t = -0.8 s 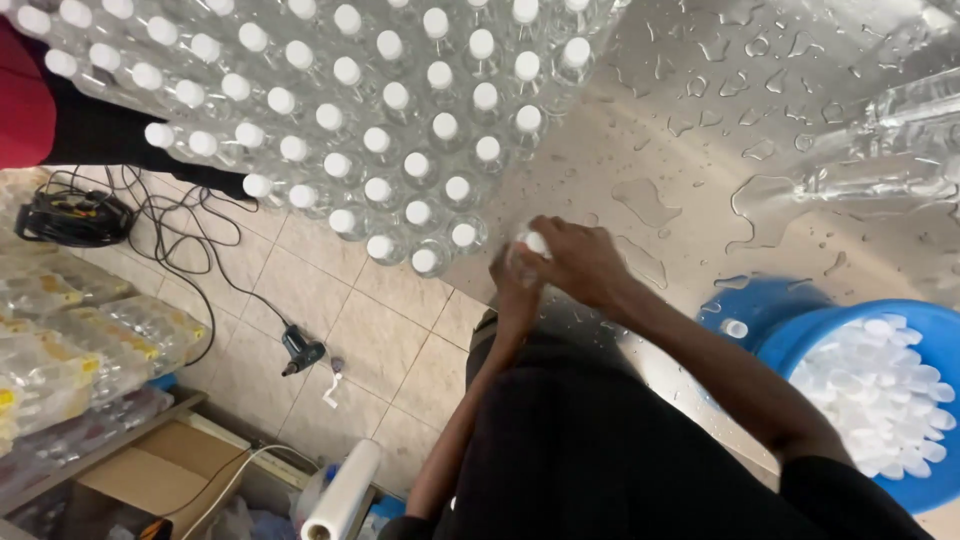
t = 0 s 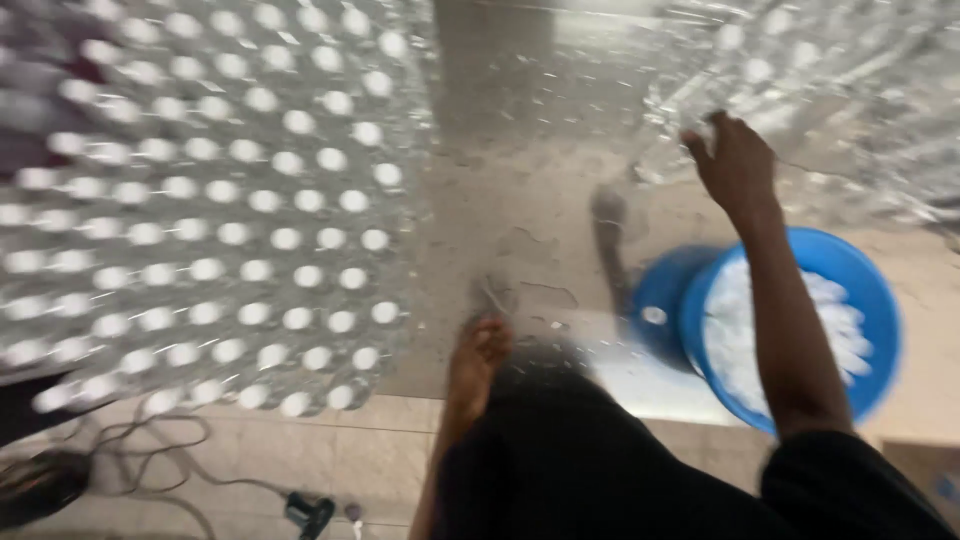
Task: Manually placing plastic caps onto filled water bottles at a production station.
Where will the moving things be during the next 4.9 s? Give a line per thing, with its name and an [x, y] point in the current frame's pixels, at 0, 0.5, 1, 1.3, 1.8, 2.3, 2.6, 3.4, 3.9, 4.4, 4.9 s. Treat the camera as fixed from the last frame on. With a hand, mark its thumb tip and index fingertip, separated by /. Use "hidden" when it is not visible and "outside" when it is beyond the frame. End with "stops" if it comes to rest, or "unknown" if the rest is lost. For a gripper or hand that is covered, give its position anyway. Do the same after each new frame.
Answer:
clear water bottle with white cap: hidden [541, 325] [511, 330] [514, 334] [535, 347] [550, 370] [558, 345] [494, 304] [413, 170] stops
clear water bottle with white cap: hidden hidden hidden hidden hidden hidden hidden hidden hidden [695, 80] [594, 181]
left hand: [483, 337]/[489, 325] [552, 381]/[516, 305] [532, 340]/[511, 316] [537, 342]/[516, 320] [557, 380]/[538, 335] [550, 418]/[563, 379] [566, 389]/[568, 361] [514, 326]/[472, 291] [495, 352]/[463, 320] [509, 352]/[488, 318] [523, 337]/[498, 293]
right hand: [687, 139]/[709, 123] [567, 307]/[568, 293] [545, 276]/[546, 260] [557, 277]/[556, 261] [567, 289]/[565, 289] [604, 324]/[597, 301] [609, 285]/[605, 303] [496, 289]/[501, 268] [414, 155]/[414, 130] [696, 53]/[706, 46] [606, 151]/[617, 134]

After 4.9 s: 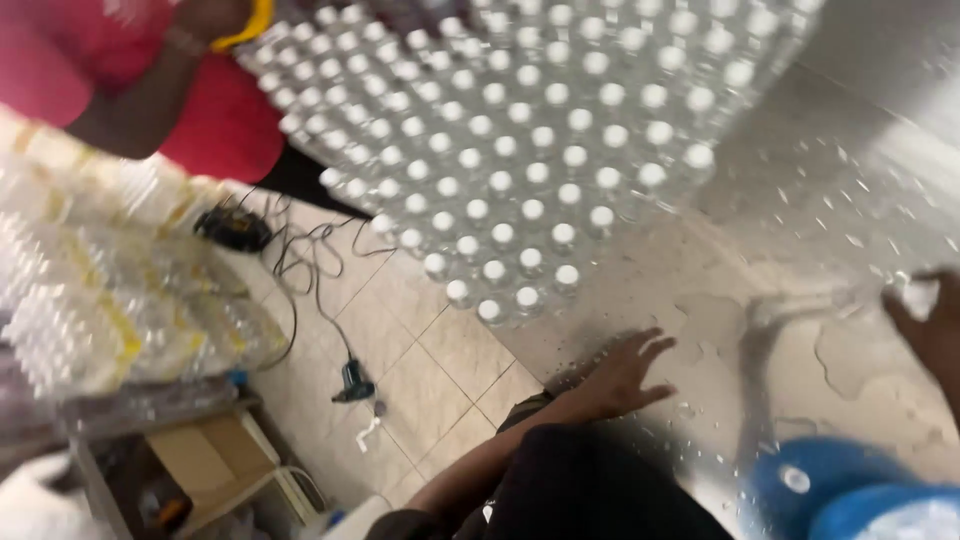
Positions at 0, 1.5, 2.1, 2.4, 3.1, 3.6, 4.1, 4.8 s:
clear water bottle with white cap: [847, 310] [685, 403] [693, 336] [642, 272] [647, 233] stops
clear water bottle with white cap: hidden hidden hidden hidden outside [761, 362] [690, 354] [712, 371]
left hand: [674, 392]/[675, 340] [678, 434]/[705, 388] [674, 361]/[679, 306] [648, 354]/[621, 307] [674, 392]/[662, 370] [747, 410]/[744, 334] [702, 384]/[679, 349] [705, 409]/[704, 358]
right hand: [887, 291]/[916, 283] [778, 379]/[759, 405] [722, 329]/[722, 325] [646, 257]/[664, 241] outside [821, 341]/[818, 337] [762, 335]/[763, 321] [783, 351]/[769, 338]

